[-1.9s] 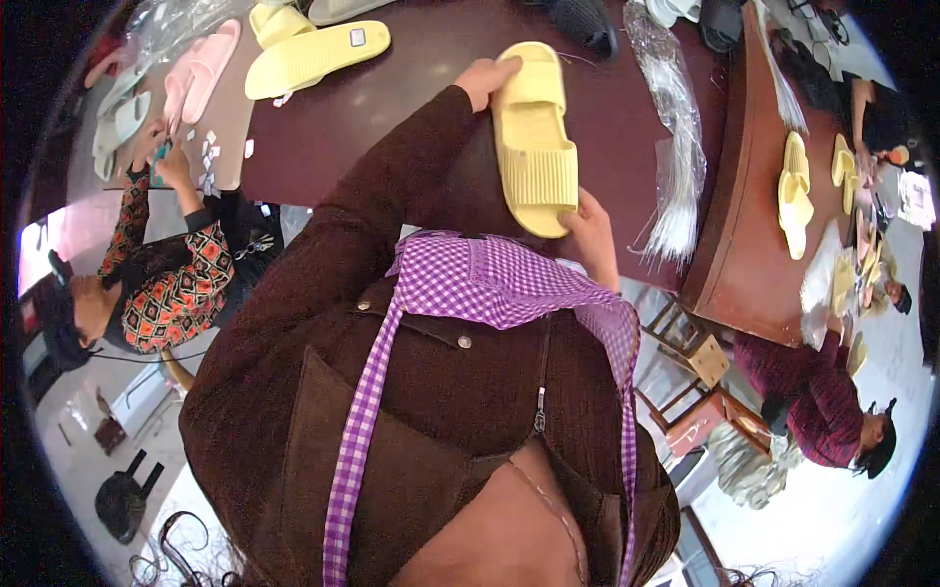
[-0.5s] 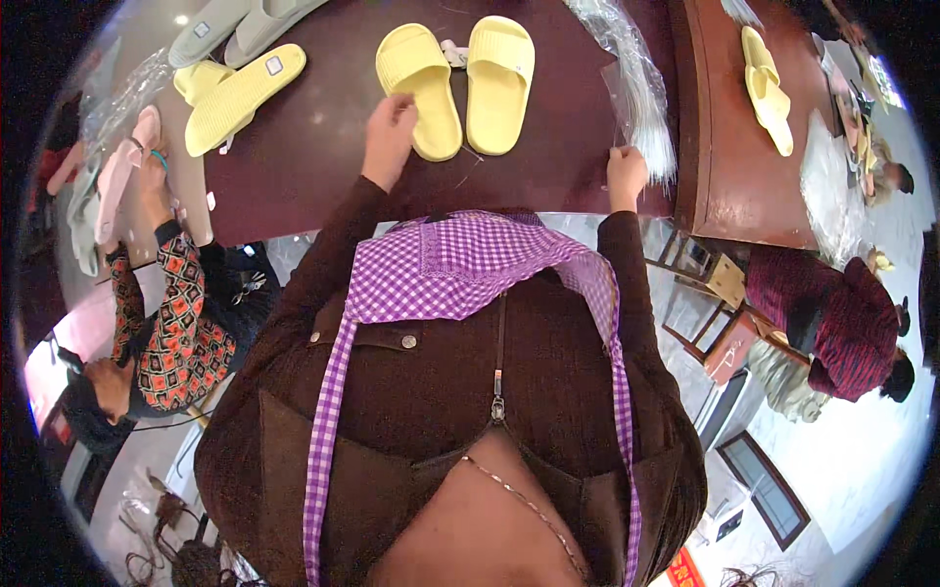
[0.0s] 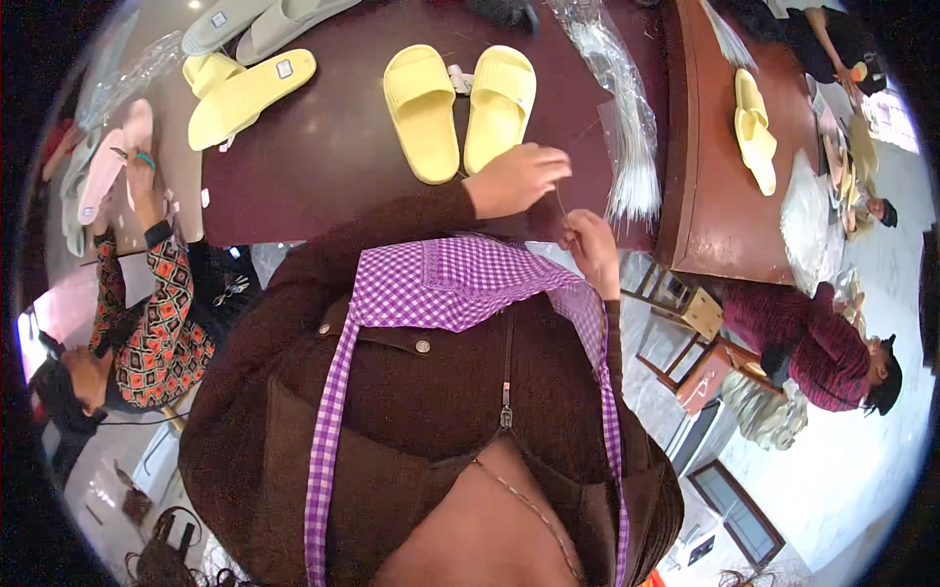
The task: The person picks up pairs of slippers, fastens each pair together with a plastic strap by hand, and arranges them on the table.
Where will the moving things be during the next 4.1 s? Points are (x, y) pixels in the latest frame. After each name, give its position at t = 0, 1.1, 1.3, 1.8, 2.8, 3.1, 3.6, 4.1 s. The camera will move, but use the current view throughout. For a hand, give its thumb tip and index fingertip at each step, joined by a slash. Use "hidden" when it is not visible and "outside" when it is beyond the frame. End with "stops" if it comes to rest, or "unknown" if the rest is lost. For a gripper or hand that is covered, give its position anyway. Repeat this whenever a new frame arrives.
yellow slipper: (421, 112) (421, 112) (421, 112) (421, 112) (416, 102) (416, 100) (412, 98) (413, 130)
yellow slipper: (499, 109) (499, 109) (499, 109) (499, 109) (499, 109) (499, 109) (499, 109) (479, 115)
thin clear plastic strap: (561, 205) (529, 144) (523, 138) (458, 182) (526, 53) (499, 41) (434, 50) (446, 50)
left hand: (554, 184)/(564, 170) (464, 160)/(457, 162) (457, 174)/(453, 171) (435, 203)/(433, 197) (443, 126)/(444, 121) (441, 122)/(441, 115) (437, 116)/(440, 102) (443, 62)/(445, 55)
right hand: (570, 215)/(568, 220) (512, 133)/(502, 125) (514, 141)/(505, 135) (485, 181)/(476, 183) (530, 56)/(534, 62) (504, 52)/(507, 51) (443, 51)/(441, 47) (452, 49)/(449, 45)

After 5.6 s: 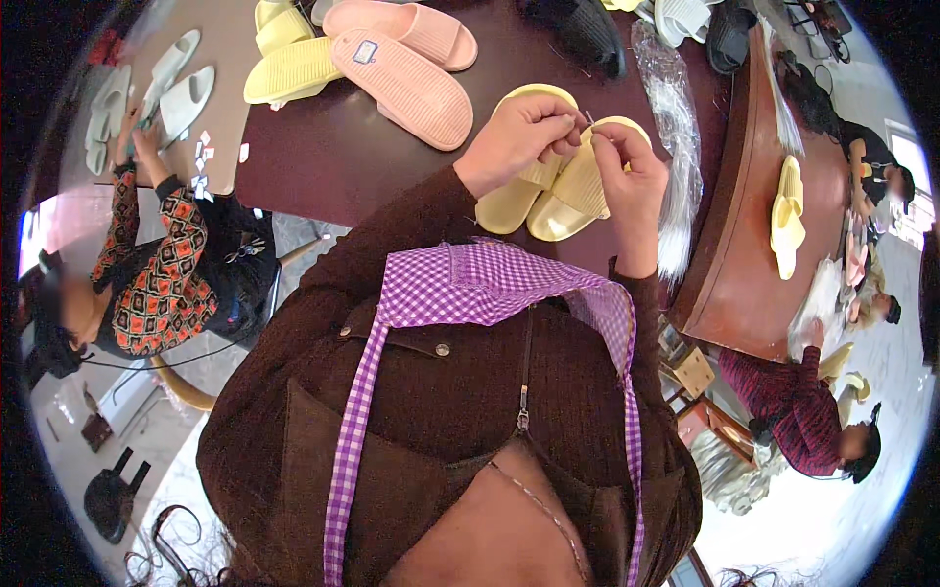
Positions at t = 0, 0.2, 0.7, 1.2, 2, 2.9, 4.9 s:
yellow slipper: (514, 183) (516, 186) (514, 178) (514, 178) (511, 172) (495, 164) (796, 227)
yellow slipper: (582, 188) (582, 191) (581, 188) (581, 187) (575, 179) (561, 141) (801, 201)
thin clear plastic strap: (587, 125) (587, 129) (582, 134) (583, 137) (572, 138) (525, 87) hidden
left hand: (573, 121)/(584, 126) (573, 125)/(584, 130) (570, 128)/(579, 143) (570, 131)/(578, 149) (558, 135)/(567, 147) (496, 91)/(499, 82) (306, 302)/(305, 301)
right hand: (600, 137)/(602, 130) (603, 142)/(603, 135) (598, 143)/(598, 135) (597, 147)/(595, 142) (582, 144)/(579, 141) (549, 139)/(546, 151) (767, 152)/(766, 140)

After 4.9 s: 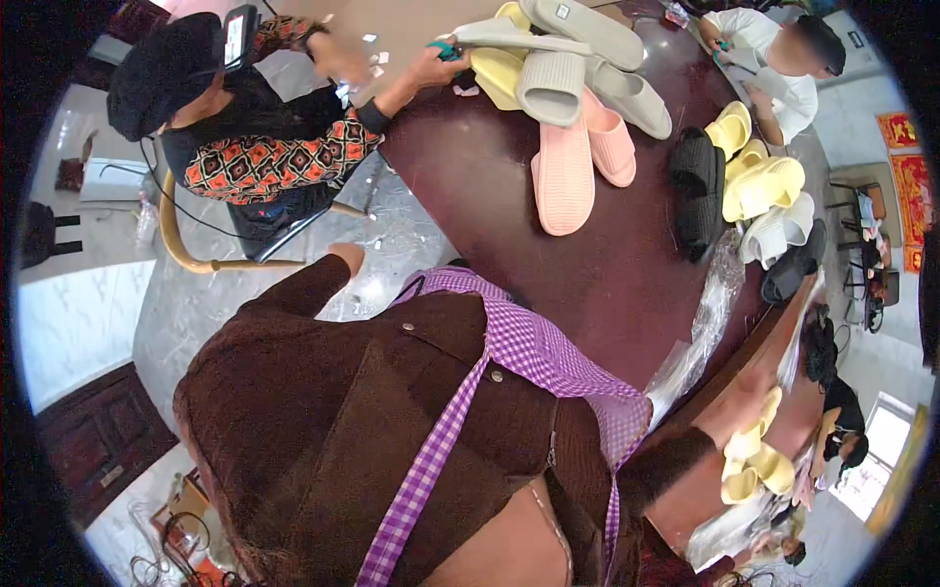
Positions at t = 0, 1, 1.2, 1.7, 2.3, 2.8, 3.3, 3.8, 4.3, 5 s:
yellow slipper with sticker: (498, 78) (498, 78) (498, 78) (498, 78) (498, 78) (588, 135) (636, 226) (739, 262) (786, 377) (786, 377)
yellow slipper: (508, 21) (508, 21) (508, 21) (508, 21) (508, 21) (508, 21) (569, 222) (760, 360) (759, 389) (759, 389)
pink slipper: (562, 173) (619, 278) (659, 282) (623, 255) (621, 266) (630, 272) (646, 301) (646, 301) (646, 301) (670, 308)
grey slipper: (552, 82) (569, 98) (608, 173) (590, 204) (592, 225) (592, 225) (592, 225) (592, 225) (598, 232) (551, 191)
left hand: (350, 264)/(349, 263) (555, 142)/(554, 139) (556, 198)/(560, 196) (531, 233)/(538, 227) (528, 183)/(512, 159) (561, 115)/(559, 95) (606, 207)/(612, 185) (560, 213)/(558, 195) (562, 256)/(572, 214) (519, 161)/(535, 145)
right hand: (759, 377)/(764, 369) (649, 321)/(655, 312) (667, 331)/(677, 325) (596, 299)/(606, 284) (623, 274)/(637, 261) (630, 281)/(644, 271) (663, 276)/(697, 268) (729, 365)/(730, 362) (688, 339)/(688, 330) (677, 316)/(674, 305)

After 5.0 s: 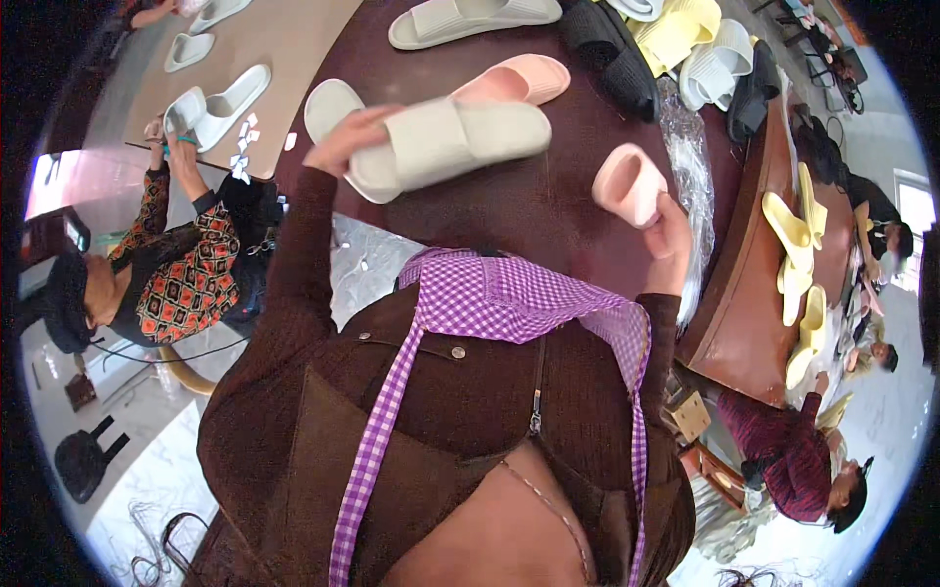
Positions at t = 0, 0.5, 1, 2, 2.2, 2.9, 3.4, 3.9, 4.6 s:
pink slipper: (629, 185) (632, 206) (627, 207) (453, 209) (454, 223) (586, 203) (608, 207) stops
pink slipper: (517, 81) (517, 81) (518, 90) (367, 119) (417, 125) (469, 118) (550, 162) (560, 175) (557, 177)
grey slipper: (448, 142) (441, 59) (450, 72) stops
left hand: (389, 134)/(403, 109) (388, 89)/(383, 61) (484, 125)/(480, 81) (378, 168)/(346, 134) (415, 174)/(376, 143) (456, 162)/(429, 117) (521, 198)/(512, 159) (546, 220)/(547, 188) (650, 292)/(659, 288)
right hand: (657, 192)/(649, 184) (635, 214)/(631, 206) (629, 225)/(641, 223) (492, 194)/(487, 179) (473, 200)/(469, 183) (592, 188)/(600, 173) (676, 273)/(676, 273) (663, 299)/(667, 304) (648, 305)/(643, 302)

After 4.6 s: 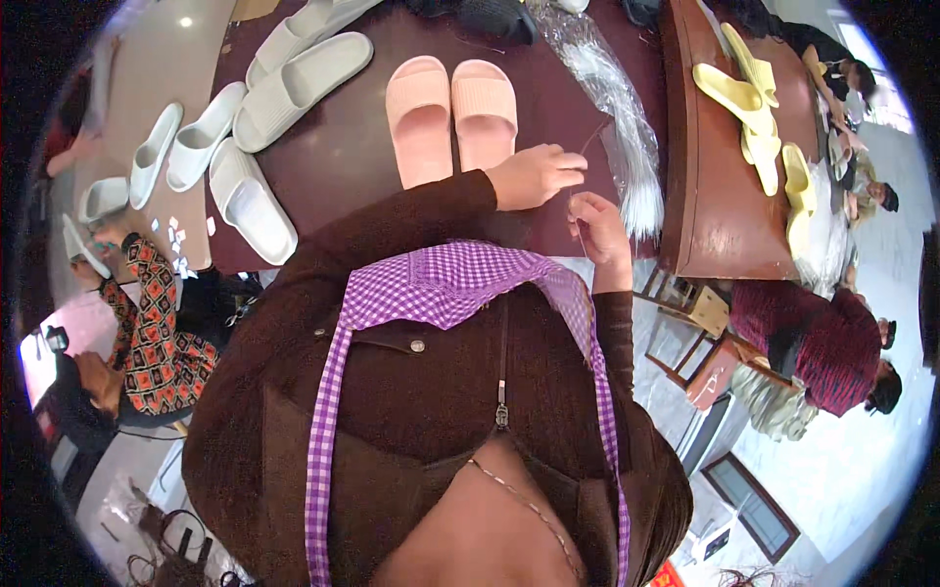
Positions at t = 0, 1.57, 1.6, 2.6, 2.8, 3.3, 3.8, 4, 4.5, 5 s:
pink slipper: (420, 120) (420, 120) (420, 120) (415, 112) (418, 113) (417, 111) (413, 112) (412, 111) (405, 126) (393, 133)
thin clear plastic strap: (582, 183) (530, 175) (526, 184) (513, 111) (510, 69) (459, 43) (415, 60) (424, 52) (453, 53) (457, 47)
left hand: (565, 187)/(573, 178) (472, 191)/(469, 193) (470, 197)/(467, 198) (454, 149)/(455, 151) (453, 144)/(455, 138) (447, 135)/(452, 119) (448, 138)/(453, 121) (447, 135)/(452, 119) (444, 66)/(446, 58) (438, 56)/(446, 54)
right hand: (574, 201)/(568, 202) (540, 152)/(534, 162) (536, 157)/(532, 168) (519, 113)/(524, 115) (522, 75)/(528, 77) (478, 53)/(476, 50) (429, 61)/(422, 60) (437, 54)/(434, 52) (465, 53)/(459, 49) (475, 59)/(469, 53)

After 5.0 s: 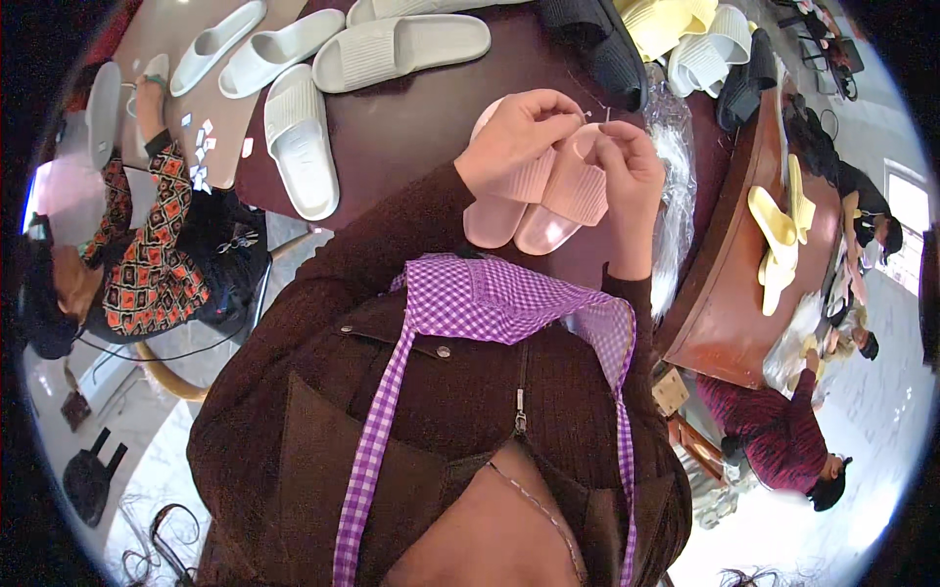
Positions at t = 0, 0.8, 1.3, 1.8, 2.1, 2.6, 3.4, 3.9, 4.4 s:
pink slipper: (567, 195) (567, 215) (568, 220) (566, 206) (560, 180) (561, 175) (805, 271) stops
pink slipper: (508, 183) (507, 204) (502, 211) (500, 181) (492, 173) (499, 170) (796, 225) (773, 285) (773, 285)
thin clear plastic strap: (593, 119) (580, 146) (581, 149) (597, 133) hidden hidden hidden hidden hidden
left hand: (576, 122)/(581, 120) (564, 146)/(575, 151) (571, 144)/(572, 149) (589, 155)/(596, 129) (484, 105)/(478, 78) (296, 135)/(279, 121) (278, 128)/(260, 118) (274, 156)/(241, 134) unknown
right hand: (602, 138)/(598, 127) (593, 161)/(591, 148) (592, 158)/(592, 149) (604, 140)/(602, 131) (599, 174)/(602, 161) (540, 167)/(560, 164) (784, 216)/(793, 208) (450, 84)/(448, 68) (348, 44)/(338, 29)

